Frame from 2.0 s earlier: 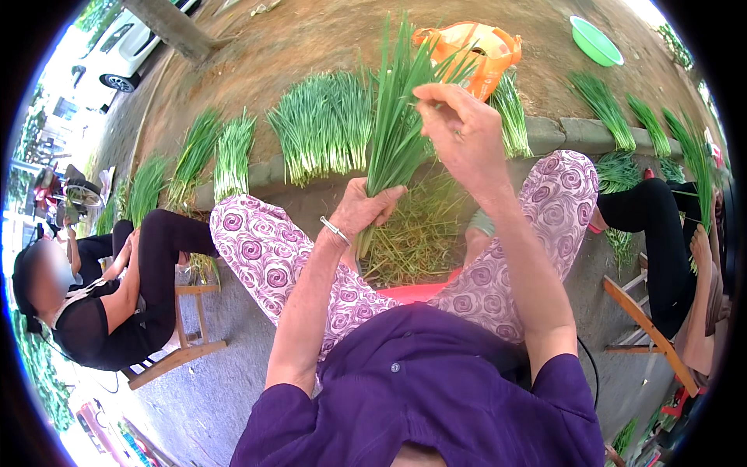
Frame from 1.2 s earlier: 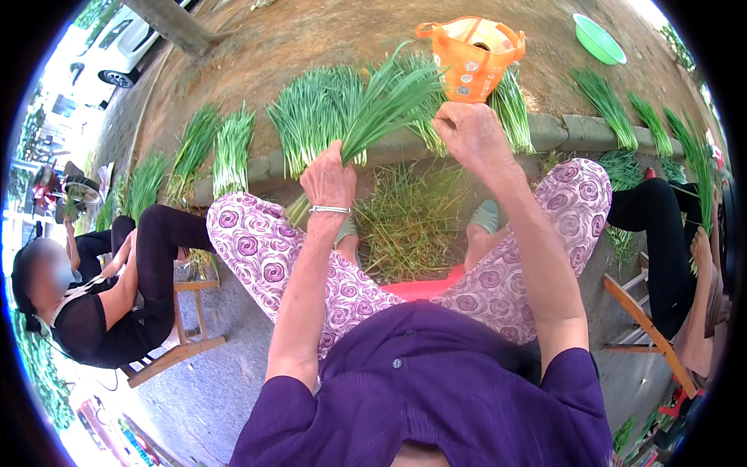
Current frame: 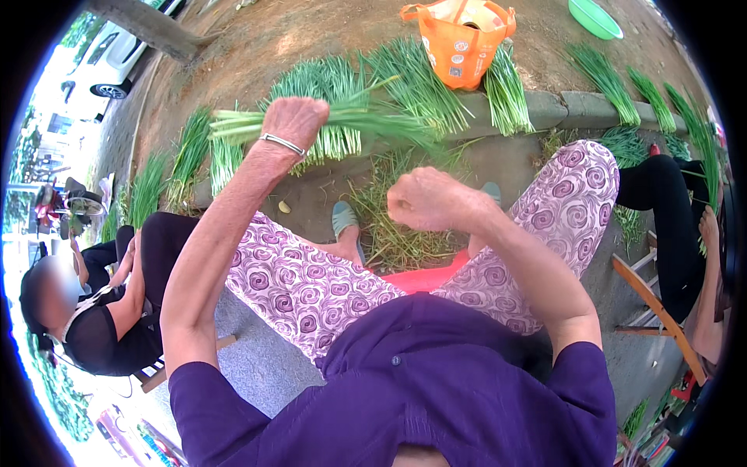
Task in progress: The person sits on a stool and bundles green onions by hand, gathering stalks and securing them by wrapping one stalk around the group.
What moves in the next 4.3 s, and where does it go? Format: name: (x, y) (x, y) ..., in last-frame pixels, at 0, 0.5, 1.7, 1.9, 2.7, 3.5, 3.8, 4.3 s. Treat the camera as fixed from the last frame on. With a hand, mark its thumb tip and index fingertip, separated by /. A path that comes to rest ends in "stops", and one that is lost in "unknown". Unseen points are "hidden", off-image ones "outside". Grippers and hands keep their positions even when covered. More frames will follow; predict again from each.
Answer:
bunch of green onions: (330, 118) (332, 120) (367, 140) (354, 150) (317, 149) (304, 140) (321, 135) (309, 144)
left hand: (312, 118)/(310, 119) (349, 124)/(364, 131) (383, 177)/(395, 184) (372, 167)/(385, 174) (340, 148)/(350, 147) (323, 140)/(336, 139) (339, 146)/(351, 145) (328, 141)/(340, 139)
right hand: (397, 211)/(408, 212) (398, 166)/(397, 164) (420, 98)/(419, 105) (425, 93)/(424, 97) (448, 81)/(445, 82) (452, 79)/(448, 80) (438, 88)/(434, 84) (381, 158)/(377, 162)

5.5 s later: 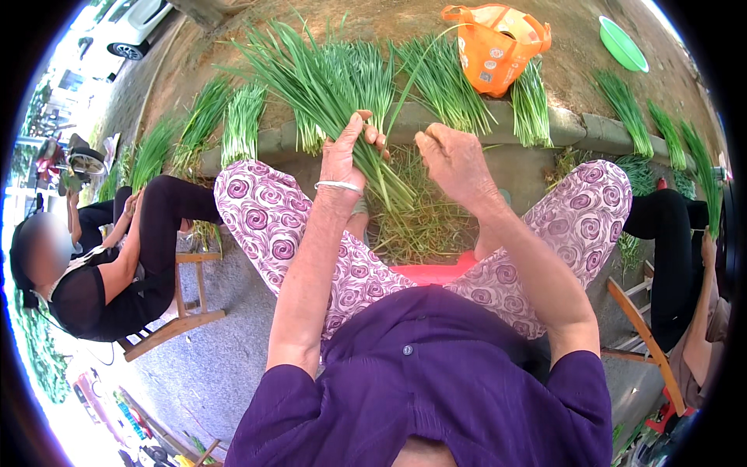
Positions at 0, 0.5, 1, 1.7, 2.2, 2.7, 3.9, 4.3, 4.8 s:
bunch of green onions: (336, 117) (337, 111) (335, 108) (354, 113) (367, 121) (358, 117) (340, 113) (340, 114) (328, 110)
left hand: (356, 116)/(368, 114) (361, 118)/(370, 117) (356, 117)/(369, 117) (371, 122)/(384, 124) (384, 126)/(397, 129) (376, 125)/(389, 129) (361, 120)/(374, 122) (363, 120)/(376, 124) (348, 116)/(361, 117)
right hand: (420, 139)/(432, 149) (397, 175)/(397, 171) (414, 192)/(420, 191) (447, 118)/(443, 109) (439, 126)/(432, 118) (469, 110)/(461, 105) (474, 122)/(472, 122) (469, 128)/(467, 122) (481, 123)/(478, 122)

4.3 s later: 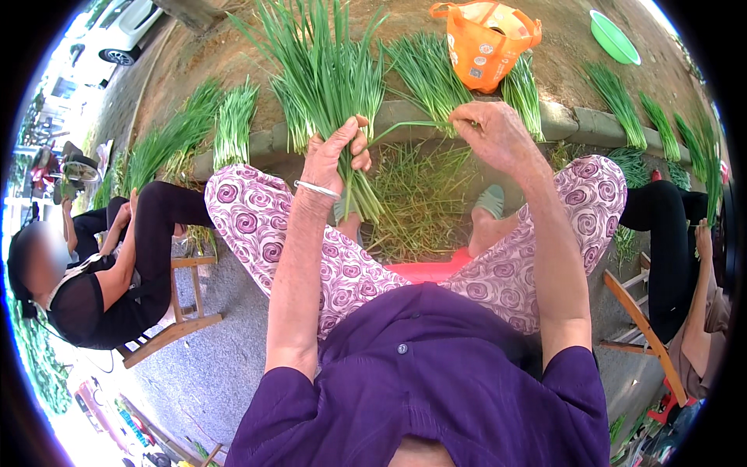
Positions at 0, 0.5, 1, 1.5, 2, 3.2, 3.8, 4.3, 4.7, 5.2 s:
bunch of green onions: (329, 114) (317, 110) (301, 114) (304, 113) (318, 112) (400, 112) (402, 114) (382, 115) (334, 112) (340, 110)
left hand: (352, 120)/(365, 123) (337, 116)/(350, 116) (317, 110)/(330, 110) (324, 113)/(337, 114) (337, 118)/(350, 121) (408, 158)/(411, 166) (409, 162)/(412, 169) (397, 147)/(404, 151) (358, 115)/(364, 107) (350, 109)/(368, 97)
right hand: (459, 124)/(457, 119) (471, 119)/(468, 119) (467, 117)/(468, 116) (485, 101)/(480, 110) (474, 94)/(469, 82) (498, 63)/(494, 47) (482, 77)/(481, 70) (494, 77)/(490, 82) (388, 173)/(403, 163) (394, 163)/(402, 170)

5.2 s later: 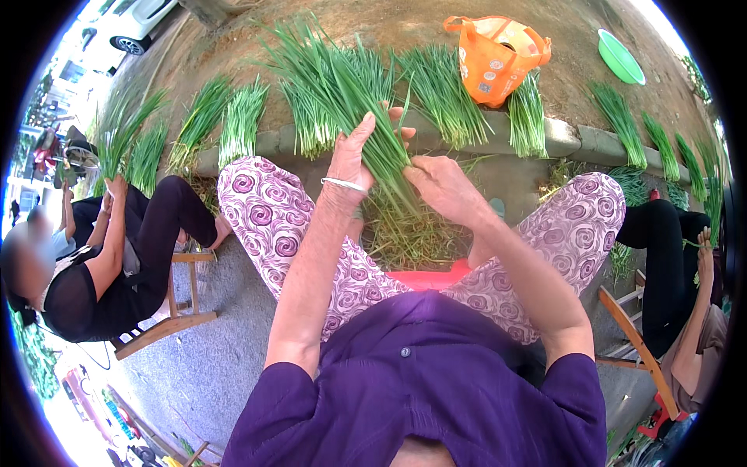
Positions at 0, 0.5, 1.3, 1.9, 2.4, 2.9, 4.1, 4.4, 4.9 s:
bunch of green onions: (358, 114) (362, 116) (362, 122) (384, 108) (380, 112) (381, 109) (372, 110) (368, 114) (358, 126)
left hand: (369, 114)/(386, 105) (349, 108)/(387, 101) (340, 109)/(386, 105) (361, 112)/(393, 111) (377, 125)/(405, 116) (374, 127)/(409, 110) (370, 134)/(403, 110) (374, 130)/(400, 112) (370, 121)/(380, 124)
right hand: (407, 170)/(414, 178) (403, 166)/(397, 177) (388, 172)/(398, 169) (417, 142)/(403, 158) (414, 146)/(398, 167) (421, 141)/(400, 167) (413, 149)/(397, 181) (412, 150)/(389, 180) (409, 153)/(390, 183)

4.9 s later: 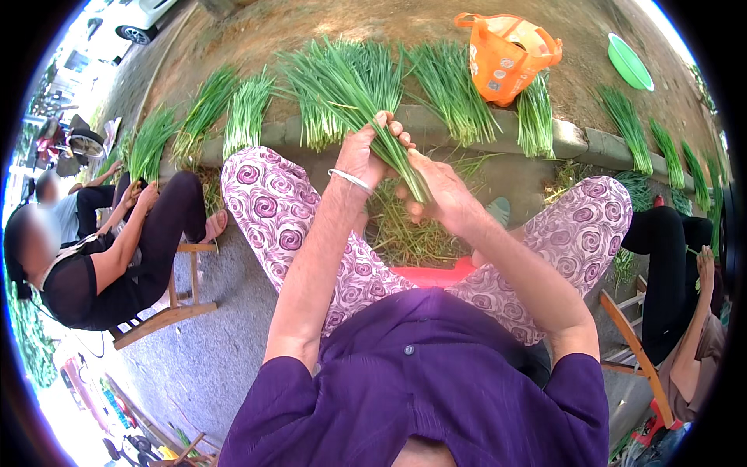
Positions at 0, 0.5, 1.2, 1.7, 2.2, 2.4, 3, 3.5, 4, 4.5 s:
bunch of green onions: (368, 119) (376, 116) (379, 120) (373, 117) (372, 117) (376, 116) (378, 118) (382, 119) (386, 120) (389, 123)
left hand: (380, 114)/(390, 117) (392, 126)/(396, 125) (404, 130)/(402, 122) (397, 126)/(398, 119) (393, 123)/(393, 116) (397, 125)/(397, 117) (402, 126)/(401, 119) (402, 128)/(401, 120) (407, 133)/(404, 123) (411, 134)/(410, 128)
right hand: (419, 148)/(399, 178) (405, 170)/(416, 159) (415, 162)/(422, 163) (423, 153)/(422, 156) (422, 154)/(413, 154) (419, 155)/(414, 156) (422, 152)/(422, 154) (425, 150)/(426, 151) (421, 153)/(422, 154) (424, 157)/(427, 155)

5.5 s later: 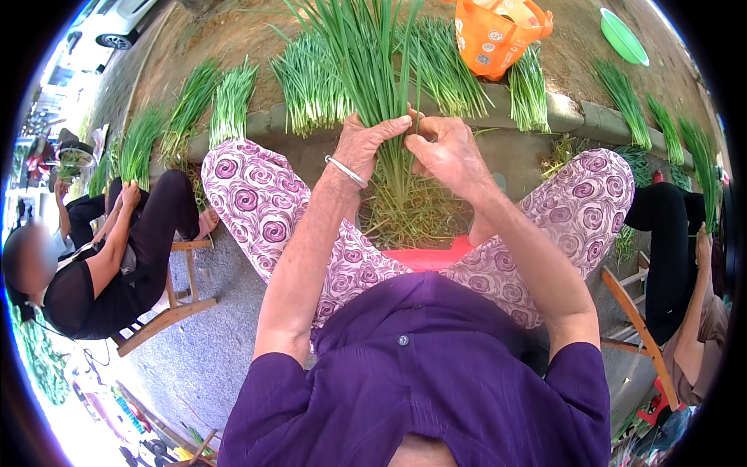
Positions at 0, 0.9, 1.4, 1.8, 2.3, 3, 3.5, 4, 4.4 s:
bunch of green onions: (382, 105) (368, 102) (356, 98) (349, 95) (305, 97) (337, 102) (333, 104) (332, 103) (339, 104)
left hand: (406, 121)/(406, 108) (388, 108)/(392, 105) (376, 96)/(383, 96) (363, 90)/(367, 91) (329, 87)/(329, 86) (359, 94)/(365, 87) (357, 94)/(363, 89) (359, 93)/(360, 90) (367, 98)/(365, 93)
right hand: (412, 138)/(417, 150) (409, 147)/(409, 159) (404, 155)/(403, 147) (399, 163)/(398, 156) (405, 166)/(415, 160) (407, 153)/(410, 150) (419, 145)/(428, 144) (420, 146)/(424, 136) (414, 146)/(415, 135)

